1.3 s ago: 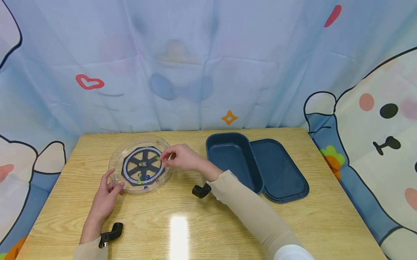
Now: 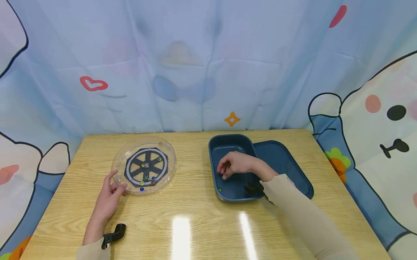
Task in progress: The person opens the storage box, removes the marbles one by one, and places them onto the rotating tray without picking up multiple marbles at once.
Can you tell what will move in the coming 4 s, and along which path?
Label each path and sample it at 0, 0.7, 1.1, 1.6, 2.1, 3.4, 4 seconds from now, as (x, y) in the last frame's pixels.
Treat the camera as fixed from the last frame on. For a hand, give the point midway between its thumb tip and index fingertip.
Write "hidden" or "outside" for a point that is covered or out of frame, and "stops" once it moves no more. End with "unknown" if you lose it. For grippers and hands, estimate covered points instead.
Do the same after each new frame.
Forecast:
green glass marble: (220, 190) (220, 187) (219, 182) (219, 175) (211, 158) (152, 162) (152, 163)
right hand: (232, 175) (229, 183) (228, 181) (229, 173) (222, 158) (164, 159) (165, 162)

